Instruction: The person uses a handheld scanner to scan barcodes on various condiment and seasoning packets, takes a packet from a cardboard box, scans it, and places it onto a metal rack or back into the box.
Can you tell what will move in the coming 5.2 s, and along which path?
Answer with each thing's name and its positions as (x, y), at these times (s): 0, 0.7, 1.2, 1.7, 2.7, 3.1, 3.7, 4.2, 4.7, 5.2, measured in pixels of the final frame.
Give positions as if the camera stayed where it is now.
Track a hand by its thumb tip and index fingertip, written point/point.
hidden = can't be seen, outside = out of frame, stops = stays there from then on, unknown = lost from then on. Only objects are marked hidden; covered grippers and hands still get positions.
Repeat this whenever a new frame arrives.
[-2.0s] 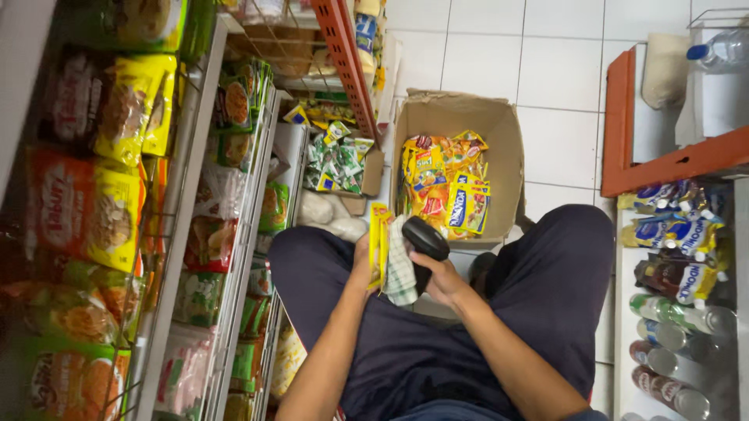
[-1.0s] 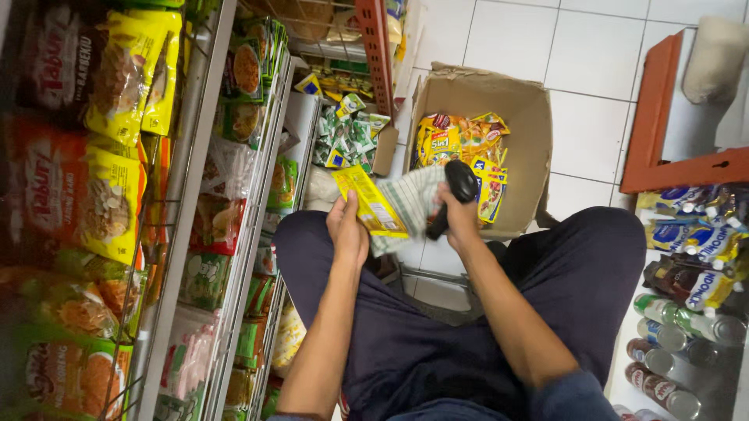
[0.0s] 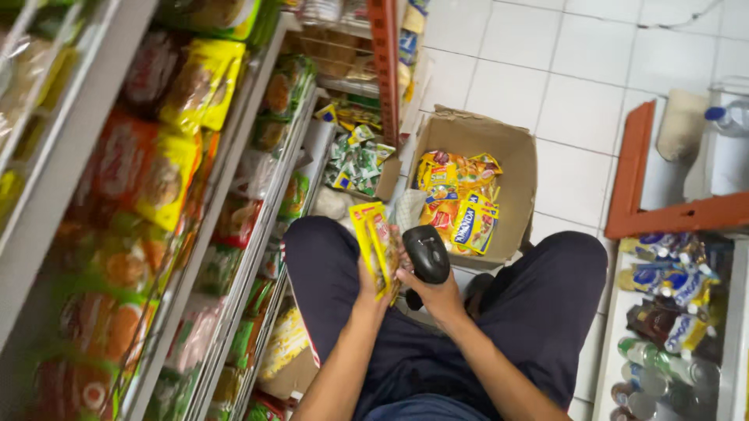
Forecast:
black handheld barcode scanner: (426, 254) (358, 283) (341, 259) (256, 280) outside outside outside (375, 213) (494, 249) (484, 234)
yellow Racik seasoning packets: (374, 246) (269, 293) (160, 363) outside hidden hidden hidden hidden hidden hidden
left hand: (379, 237)/(387, 223) (315, 285)/(318, 264) (233, 303)/(226, 283) (114, 371)/(92, 371) outside outside outside (323, 287)/(308, 265) (441, 269)/(439, 249) (456, 244)/(453, 237)
right hand: (401, 278)/(409, 256) (339, 298)/(343, 282) (297, 283)/(311, 258) (197, 314)/(211, 268) outside outside outside (345, 245)/(346, 226) (477, 258)/(478, 254) (484, 251)/(487, 249)

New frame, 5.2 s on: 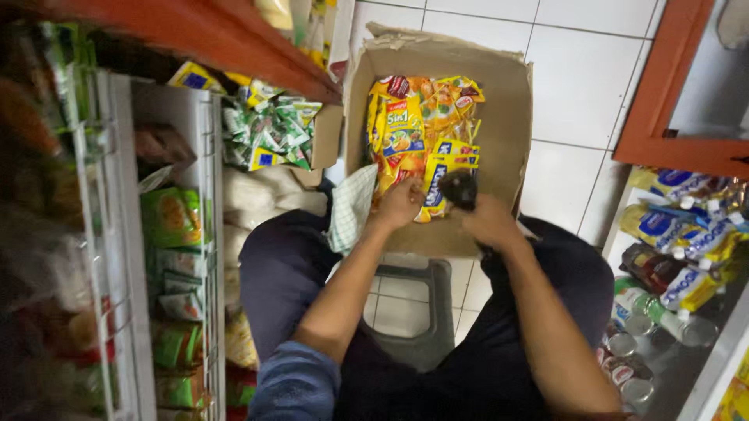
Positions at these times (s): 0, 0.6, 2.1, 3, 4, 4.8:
black handheld barcode scanner: (459, 191) (447, 193) (490, 154) (497, 158) (517, 226) (432, 216)
yellow and blue Amanda packet: (439, 187) (448, 167) (424, 161) (425, 164) (443, 235) (386, 222)
yellow and blue Amanda packet: hidden (448, 158) (414, 222) (369, 244) (346, 200) (304, 269)
left hand: (421, 197)/(420, 185) (438, 180)/(425, 169) (400, 179)/(402, 177) (377, 229)/(369, 217) (345, 181)/(342, 176) (294, 250)/(293, 242)
right hand: (454, 218)/(462, 212) (444, 212)/(450, 205) (459, 179)/(470, 156) (463, 178)/(476, 161) (479, 239)/(495, 229) (410, 229)/(420, 222)

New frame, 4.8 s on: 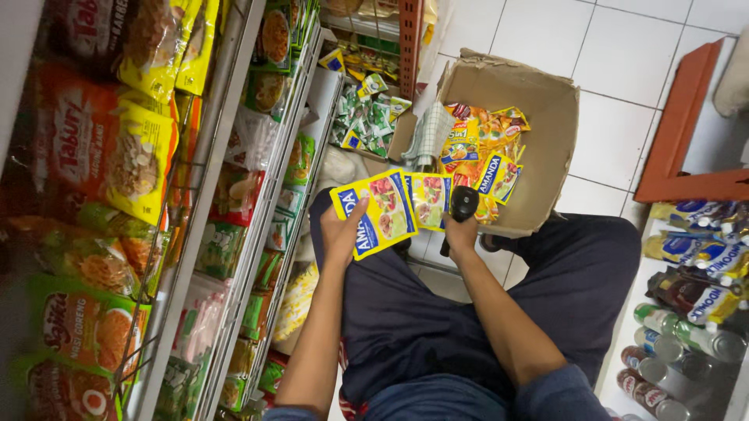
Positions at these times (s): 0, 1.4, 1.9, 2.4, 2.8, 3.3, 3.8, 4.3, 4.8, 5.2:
black handheld barcode scanner: (462, 205) (483, 248) (485, 231) (465, 220) (509, 210) (550, 206) (542, 193) (532, 193) (565, 174) (578, 163)
yellow and blue Amanda packet: (428, 200) (426, 205) (426, 205) (431, 196) (481, 180) (536, 178) (565, 181) (565, 181) hidden hidden
yellow and blue Amanda packet: (374, 214) (443, 271) (491, 264) (463, 212) (565, 163) (629, 142) (649, 135) stops
left hand: (366, 201)/(362, 198) (391, 242)/(386, 228) (422, 259)/(439, 243) (410, 218)/(388, 209) (459, 208)/(446, 194) (508, 205)/(494, 189) (494, 203)/(479, 187) (483, 201)/(477, 189) (517, 189)/(521, 183) (515, 193)/(522, 189)
right hand: (443, 214)/(451, 210) (465, 257)/(466, 254) (468, 235)/(464, 233) (438, 236)/(441, 229) (485, 223)/(490, 220) (550, 226)/(558, 214) (542, 208)/(547, 186) (542, 213)/(541, 196) (546, 183)/(547, 185) (559, 173)/(564, 171)

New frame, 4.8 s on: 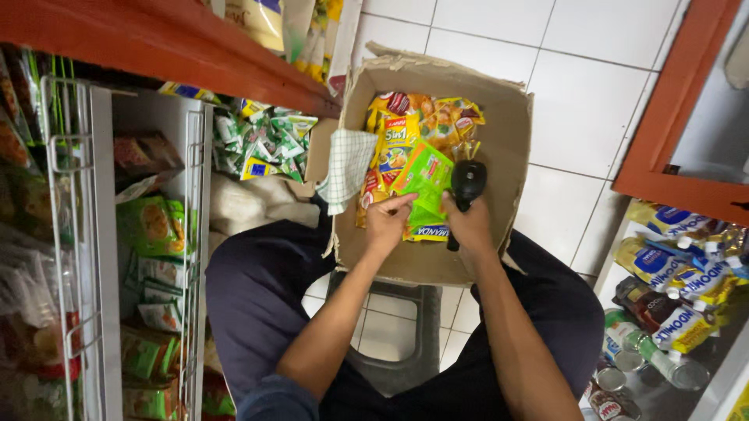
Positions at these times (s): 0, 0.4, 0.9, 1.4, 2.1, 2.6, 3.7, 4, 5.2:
black handheld barcode scanner: (468, 182) (472, 178) (480, 179) (478, 180) (480, 174) (461, 189) (465, 232) (466, 264) (466, 307)
green Sajiku seasoning packets: (426, 181) (427, 202) (431, 190) (428, 187) (428, 186) (415, 205) (415, 233) (406, 264) (377, 280)
single green seasoning packet: hidden hidden (400, 188) (386, 178) (366, 175) (357, 210) (344, 252) (297, 322) (297, 322)
left hand: (408, 205)/(413, 196) (401, 213)/(410, 207) (388, 184)/(413, 174) (397, 189)/(404, 180) (394, 185)/(395, 175) (396, 210)/(392, 195) (364, 209)/(344, 197) (382, 255)/(391, 232) (368, 300)/(371, 269)
right hand: (443, 196)/(449, 196) (445, 194)/(457, 187) (446, 199)/(459, 183) (447, 199)/(452, 188) (447, 195)/(456, 180) (435, 213)/(446, 192) (435, 250)/(448, 231) (430, 284)/(444, 262) (427, 320)/(438, 316)

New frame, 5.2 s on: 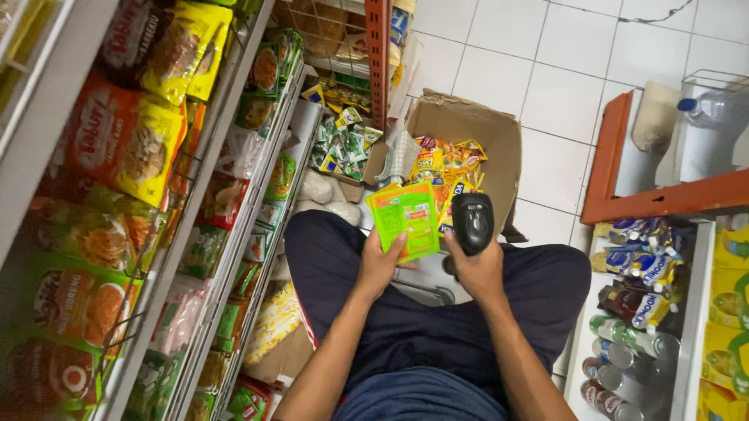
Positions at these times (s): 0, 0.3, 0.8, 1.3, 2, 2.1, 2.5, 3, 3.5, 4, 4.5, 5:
black handheld barcode scanner: (472, 222) (442, 245) (465, 230) (520, 230) (449, 249) (442, 250) (442, 247) (466, 229) (482, 215) (465, 213) (442, 220) (364, 225)
green Sajiku seasoning packets: (407, 222) (399, 220) (413, 226) (383, 233) (397, 220) (399, 222) (401, 222) (416, 246) (421, 241) (404, 233) (374, 227) (292, 232)
left hand: (404, 234)/(401, 219) (399, 233)/(397, 221) (404, 239)/(399, 224) (376, 237)/(384, 228) (396, 230)/(376, 204) (402, 233)/(392, 214) (401, 234)/(398, 224) (408, 247)/(398, 237) (369, 227)/(382, 211) (386, 230)/(385, 213) (353, 232)/(352, 220) (251, 255)/(245, 234)
right hand: (448, 237)/(454, 238) (426, 263)/(434, 261) (433, 249)/(442, 242) (483, 238)/(492, 231) (431, 268)/(437, 267) (425, 271)/(433, 270) (423, 265)/(431, 263) (457, 239)/(453, 231) (444, 242)/(454, 224) (432, 233)/(443, 217) (402, 231)/(415, 213) (330, 248)/(340, 228)

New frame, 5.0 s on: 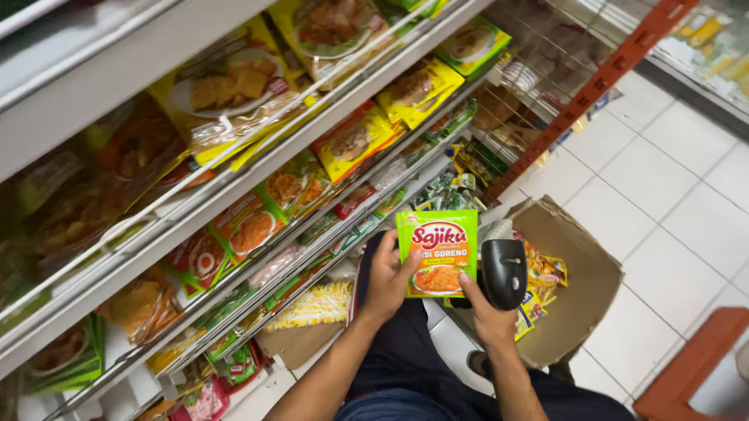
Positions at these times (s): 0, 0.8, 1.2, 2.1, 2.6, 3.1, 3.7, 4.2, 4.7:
black handheld barcode scanner: (502, 272) (362, 232) (297, 233) (223, 155) (228, 156) (296, 206) (537, 282) (534, 263) (499, 259)
white and green checkered cloth: (497, 228) (497, 228) (497, 228) (497, 228) (497, 228) (497, 228) (497, 228) (519, 225) (512, 233)
green Sajiku seasoning packets: (438, 253) (299, 235) (232, 240) (154, 183) (170, 180) (170, 180) (170, 180) hidden hidden
left hand: (422, 251)/(418, 234) (273, 268)/(257, 244) (215, 291)/(190, 261) (135, 251)/(123, 242) (141, 237)/(126, 226) (242, 250)/(234, 242) (483, 277)/(488, 264) (514, 250)/(524, 237) (504, 240)/(517, 228)
right hand: (463, 280)/(476, 267) (330, 261)/(339, 231) (269, 268)/(277, 236) (194, 185)/(209, 170) (203, 182)/(219, 164) (272, 225)/(272, 202) (519, 280)/(520, 277) (522, 265)/(521, 264) (491, 261)/(488, 260)

